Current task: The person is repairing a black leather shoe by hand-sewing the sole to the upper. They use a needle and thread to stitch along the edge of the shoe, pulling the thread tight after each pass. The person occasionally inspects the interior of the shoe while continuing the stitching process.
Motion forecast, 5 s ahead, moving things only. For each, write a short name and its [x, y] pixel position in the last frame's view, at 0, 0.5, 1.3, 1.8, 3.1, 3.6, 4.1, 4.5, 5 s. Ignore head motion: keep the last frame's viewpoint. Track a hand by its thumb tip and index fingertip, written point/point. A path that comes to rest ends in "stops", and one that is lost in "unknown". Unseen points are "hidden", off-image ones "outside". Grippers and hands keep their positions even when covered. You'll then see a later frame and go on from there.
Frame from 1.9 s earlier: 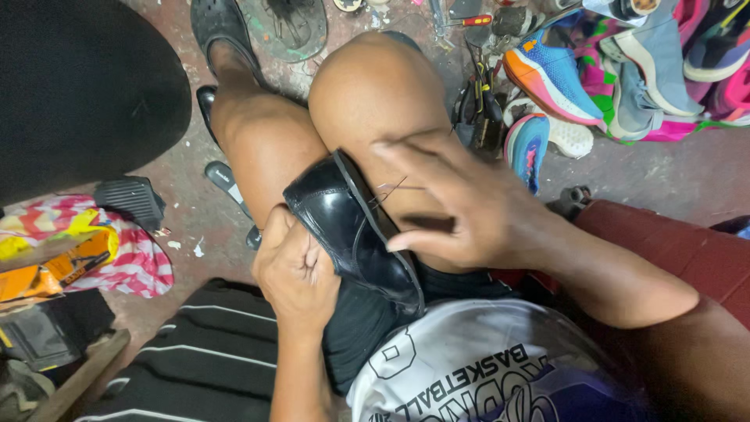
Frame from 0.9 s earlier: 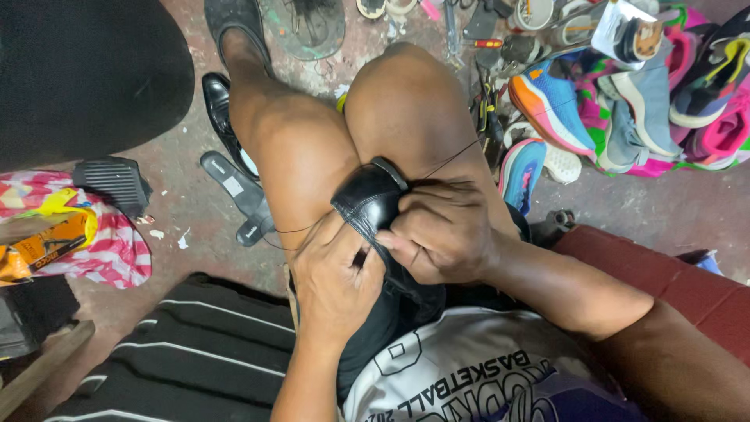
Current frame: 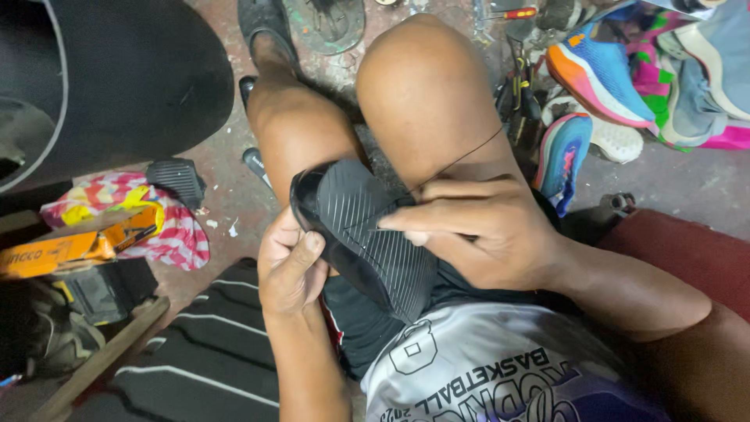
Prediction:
black leather shoe: [366, 238] [363, 238] [380, 224] [384, 221] [393, 220] [386, 221] [385, 217] [385, 223] [398, 221]
stitching awl: [428, 232] [402, 231] [439, 176] [430, 179] hidden [429, 178] [433, 175] [446, 168] [463, 158]
black sewing thread: [466, 152] [466, 152] hidden hidden hidden hidden hidden [312, 222] [334, 226]
left hand: [314, 239]/[329, 201] [322, 240]/[333, 199] [354, 228]/[356, 189] [362, 221]/[356, 186] [366, 233]/[362, 222] [358, 243]/[362, 221] [363, 228]/[365, 210] [218, 236]/[214, 234] [313, 227]/[321, 231]
right hand: [422, 229]/[391, 222] [395, 232]/[365, 215] [434, 183]/[405, 173] [447, 185]/[414, 177] [463, 183]/[427, 187] [419, 187]/[406, 185] [407, 190]/[407, 185] [417, 184]/[421, 178] [433, 178]/[431, 170]

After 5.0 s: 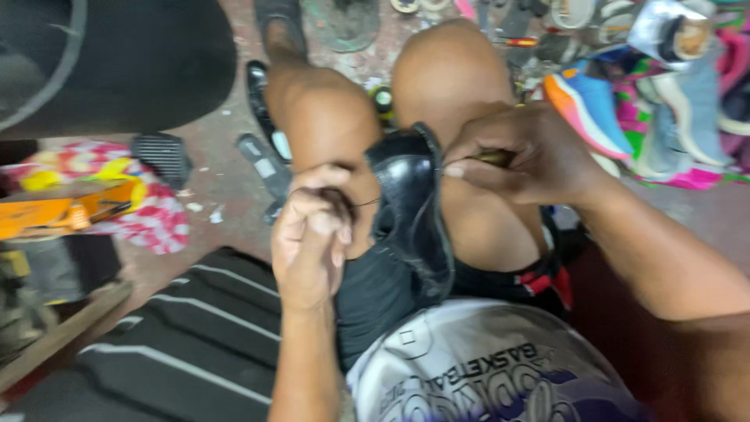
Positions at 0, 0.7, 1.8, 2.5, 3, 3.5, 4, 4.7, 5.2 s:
black leather shoe: [412, 213] [418, 211] [403, 220] [426, 200] [426, 200] [426, 200] [426, 200] [426, 200] [415, 198]
stitching awl: [486, 157] hidden [443, 174] [492, 156] [489, 165] [487, 175] hidden hidden [452, 171]
black sewing thread: [366, 203] hidden hidden [452, 152] [479, 136] [480, 153] [445, 152] [493, 125] [340, 169]
left hand: [333, 207]/[339, 213] [388, 185]/[395, 178] [373, 206]/[382, 200] [419, 201]/[377, 171] [408, 164]/[401, 155] [446, 192]/[439, 111] [444, 201]/[398, 109] [399, 187]/[384, 146] [362, 206]/[345, 237]

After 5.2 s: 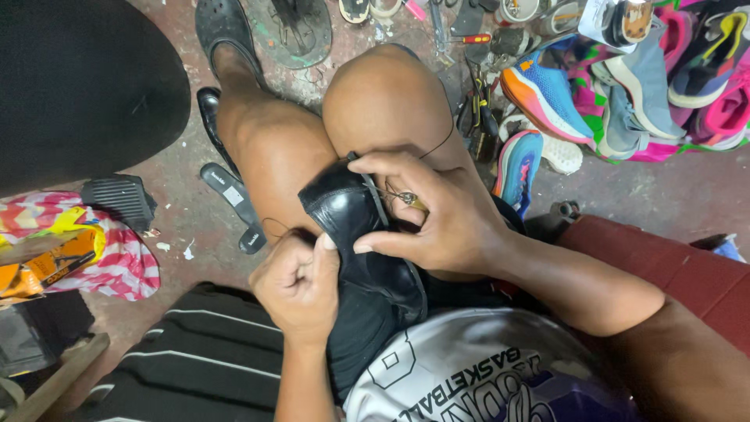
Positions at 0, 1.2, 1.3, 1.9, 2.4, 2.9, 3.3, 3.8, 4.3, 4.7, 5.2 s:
black leather shoe: [366, 240] [368, 236] [363, 237] [364, 226] [365, 229] [358, 249] [353, 253] [356, 246] [352, 236] [348, 225] [342, 219]
stitching awl: [407, 199] [405, 197] [414, 198] [351, 272] [384, 243] [416, 215] [402, 237] [393, 227] [384, 203] [376, 197] [369, 193]
black sewing thread: [277, 229] [256, 211] [254, 216] [417, 147] [264, 231] stops
left hand: [326, 238]/[312, 272] [324, 231]/[315, 257] [322, 240]/[311, 259] [355, 246]/[339, 237] [361, 223]/[333, 209] [320, 243]/[314, 217] [309, 264]/[308, 231] [326, 254]/[321, 221] [349, 237]/[339, 226] [358, 232]/[343, 219] [361, 229]/[340, 216]
right hand: [367, 249]/[360, 166] [392, 232]/[397, 195] [410, 215]/[418, 200] [340, 257]/[361, 242] [421, 176]/[403, 171] [409, 219]/[385, 206] [391, 240]/[363, 226] [400, 229]/[370, 213] [415, 211]/[374, 192] [415, 208]/[373, 186] [406, 218]/[372, 191]

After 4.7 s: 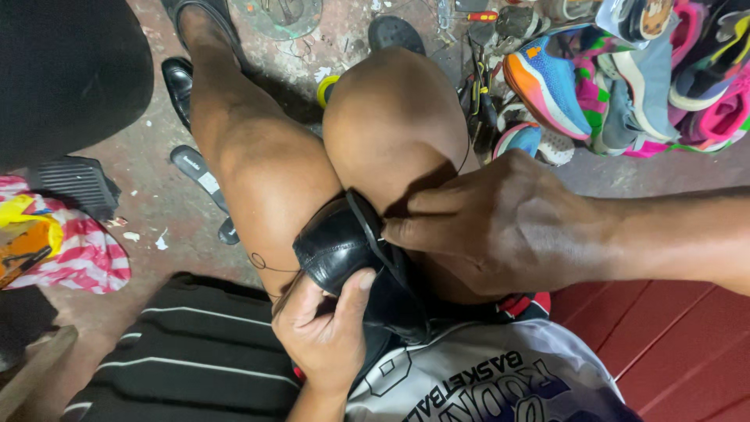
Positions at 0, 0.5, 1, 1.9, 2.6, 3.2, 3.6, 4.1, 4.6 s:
black leather shoe: [363, 265] [362, 262] [360, 259] [373, 254] [397, 263] [374, 265] [365, 260] [353, 264] [352, 269]
stitching awl: [398, 238] [392, 236] [385, 234] hidden [488, 209] [422, 235] [416, 237] [388, 223] [387, 251]
black sewing thread: [264, 264] [264, 264] [264, 264] [250, 254] [246, 299] [330, 247] [384, 213] [453, 170] hidden
left hand: [371, 267]/[354, 252] [373, 265]/[351, 250] [368, 261]/[345, 249] [326, 274]/[323, 281] [351, 293]/[333, 294] [339, 252]/[351, 245] [331, 251]/[346, 239] [330, 245]/[340, 250] [327, 260]/[339, 277]
right hand: [440, 251]/[397, 229] [430, 262]/[394, 231] [400, 241]/[391, 232] [427, 230]/[412, 219] [452, 211]/[451, 208] [430, 236]/[405, 230] [426, 239]/[400, 228] [413, 239]/[385, 236] [405, 256]/[403, 244]

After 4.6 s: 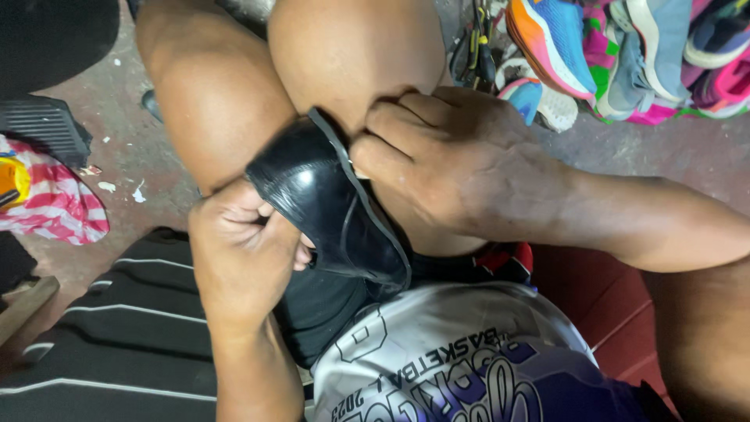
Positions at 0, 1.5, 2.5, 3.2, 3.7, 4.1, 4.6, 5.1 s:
black leather shoe: [330, 204] [363, 206] [363, 206] [363, 206] [344, 206] stops
stitching awl: [363, 164] hidden hidden [479, 135] [394, 154] [400, 151] [454, 168] [381, 124]
black sewing thread: hidden hidden [401, 124] [441, 135] [438, 102] [263, 222] [395, 142] [248, 210]
left hand: [300, 186]/[313, 204] [363, 160]/[358, 141] [407, 194]/[340, 74] [281, 202]/[248, 161] [254, 215]/[244, 270] [184, 213]/[173, 219] [311, 196]/[294, 217] [176, 212]/[186, 227]
right hand: [384, 173]/[380, 154] [395, 205]/[400, 142] [648, 6]/[666, 5] [453, 138]/[413, 74] [338, 213]/[327, 121] [334, 212]/[327, 99] [392, 232]/[390, 75] [350, 212]/[350, 93]

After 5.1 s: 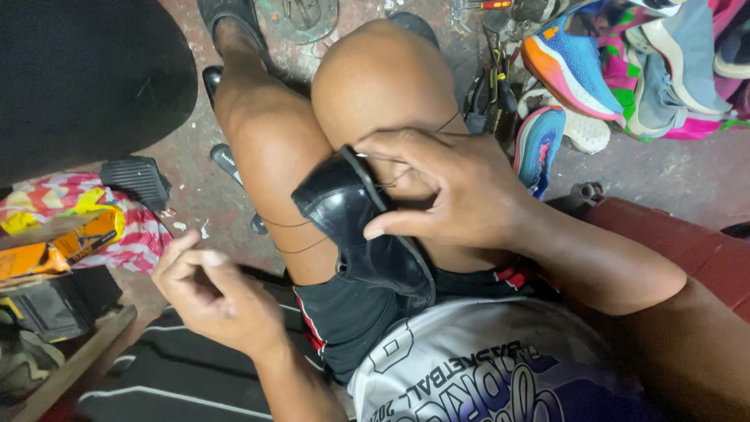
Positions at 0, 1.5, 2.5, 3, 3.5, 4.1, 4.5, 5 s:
black leather shoe: [366, 229] [380, 229] [361, 248] [441, 238] [471, 266] [466, 282] [479, 276] [479, 277]
stitching awl: [393, 162] hidden [490, 201] hidden hidden hidden hidden hidden
black sewing thread: [293, 237] [439, 108] [539, 130] stops
left hand: [239, 241]/[247, 254] [357, 218]/[348, 195] [344, 264]/[339, 223] [459, 330]/[437, 287] [267, 258]/[234, 216] [423, 273]/[397, 215] [471, 287]/[415, 225] [477, 273]/[416, 237]
right hand: [372, 234]/[366, 141] [383, 175]/[411, 193] [458, 222]/[427, 163] [486, 111]/[379, 148] [446, 105]/[357, 186] [422, 129]/[370, 165] [419, 129]/[370, 173] [414, 132]/[366, 185]

